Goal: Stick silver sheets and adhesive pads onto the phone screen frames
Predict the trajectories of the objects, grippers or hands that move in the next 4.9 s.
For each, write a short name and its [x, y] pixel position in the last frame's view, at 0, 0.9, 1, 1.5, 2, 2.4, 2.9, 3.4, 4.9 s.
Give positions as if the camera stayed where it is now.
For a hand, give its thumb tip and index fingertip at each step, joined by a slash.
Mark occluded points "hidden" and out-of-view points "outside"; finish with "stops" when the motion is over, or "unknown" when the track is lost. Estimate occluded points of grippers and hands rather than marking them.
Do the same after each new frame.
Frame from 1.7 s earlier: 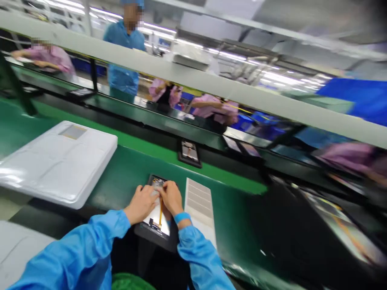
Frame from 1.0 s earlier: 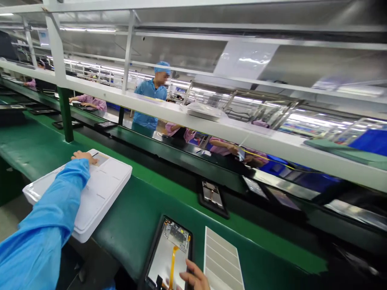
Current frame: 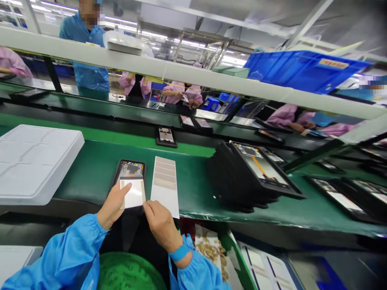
silver sheet: [132, 193] [144, 200] [145, 199] [160, 217] [161, 209] [118, 202] [114, 188] [127, 182] [126, 184]
left hand: [135, 183]/[135, 178] [141, 184]/[144, 180] [142, 184]/[145, 181] [152, 194]/[165, 199] [150, 198]/[154, 190] [110, 193]/[113, 190] [113, 178]/[113, 178] [126, 174]/[126, 173] [124, 175]/[125, 173]
right hand: [148, 210]/[143, 209] [142, 218]/[136, 216] [142, 218]/[137, 218] [208, 238]/[207, 240] [161, 216]/[160, 201] [132, 197]/[132, 183] [136, 171]/[134, 169] [150, 172]/[148, 171] [135, 190]/[131, 188]

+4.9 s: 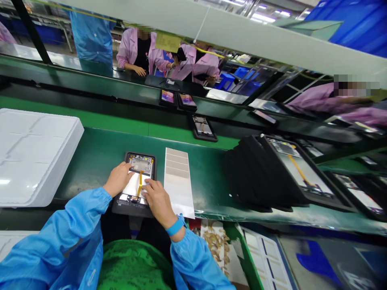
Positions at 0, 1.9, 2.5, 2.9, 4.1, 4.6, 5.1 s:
black phone screen frame: [137, 184] [153, 122] stops
black phone screen frame: [304, 171] [297, 173] [228, 162] [135, 179] stops
white sheet of grey adhesive pads: [178, 181] [178, 181] [178, 181] [179, 183] [180, 183] [176, 173] [176, 173]
grey adhesive pad: hidden hidden hidden hidden [193, 176] [134, 163] [131, 162]
left hand: [131, 172]/[133, 169] [284, 173]/[267, 163] [223, 174]/[205, 151] [123, 183]/[118, 170] [177, 204]/[182, 188] [123, 182]/[132, 177] [128, 174]/[134, 167]
right hand: [146, 191]/[141, 188] [337, 195]/[341, 194] [268, 206]/[276, 188] [194, 188]/[190, 182] [196, 174]/[194, 177] [136, 162]/[136, 164] [135, 161]/[135, 163]

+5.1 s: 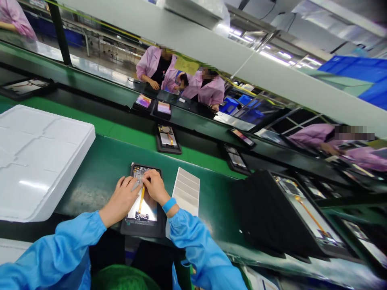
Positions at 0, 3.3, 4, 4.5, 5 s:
silver sheet: hidden [50, 163] [40, 169] [94, 194] [136, 212]
white plastic tray: [41, 159] outside [8, 268] stops
left hand: [136, 194]/[143, 186] outside [14, 185]/outside [91, 223]/[90, 207] [153, 230]/[155, 221]

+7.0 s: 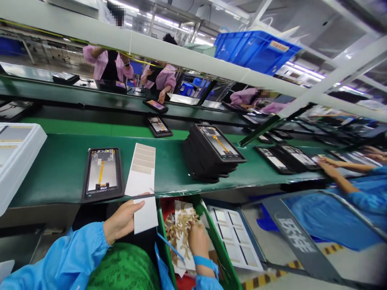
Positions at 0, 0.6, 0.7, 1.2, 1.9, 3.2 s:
silver sheet: [145, 213] [124, 207] [112, 209] [93, 199] [110, 184] [110, 183]
left hand: [146, 202]/[151, 196] [106, 200]/[110, 188] [92, 201]/[98, 193] [71, 181]/[71, 177] [100, 166]/[96, 162] [99, 168]/[97, 160]
right hand: [187, 217]/[186, 222] [126, 202]/[123, 186] [114, 196]/[113, 177] [105, 165]/[103, 166] [122, 155]/[120, 155] [113, 174]/[108, 171]

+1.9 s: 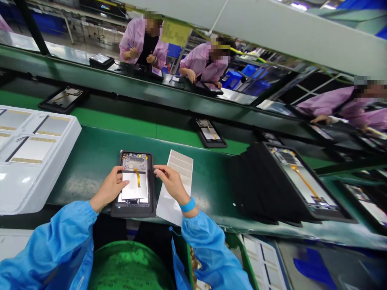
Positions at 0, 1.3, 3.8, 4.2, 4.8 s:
black phone screen frame: [135, 184] [134, 184] [165, 125] stops
black phone screen frame: [65, 98] [65, 98] hidden hidden [134, 187]
right hand: [157, 171]/[154, 168] [144, 190]/[139, 185] [188, 178]/[184, 172] [195, 196]/[190, 191] [190, 193]/[186, 189]

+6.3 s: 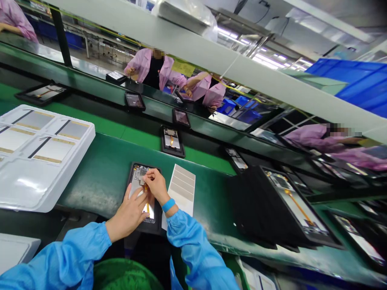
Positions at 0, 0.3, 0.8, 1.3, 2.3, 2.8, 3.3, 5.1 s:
silver sheet: [53, 150] [53, 150] [53, 150] [53, 150] [52, 150] [111, 195] [144, 217] [173, 258]
left hand: [149, 212]/[154, 198] [148, 214]/[150, 197] [145, 203]/[147, 189] [145, 200]/[146, 188] [56, 142]/[40, 145] [107, 188]/[106, 179] [146, 205]/[146, 202] [173, 229]/[182, 234]

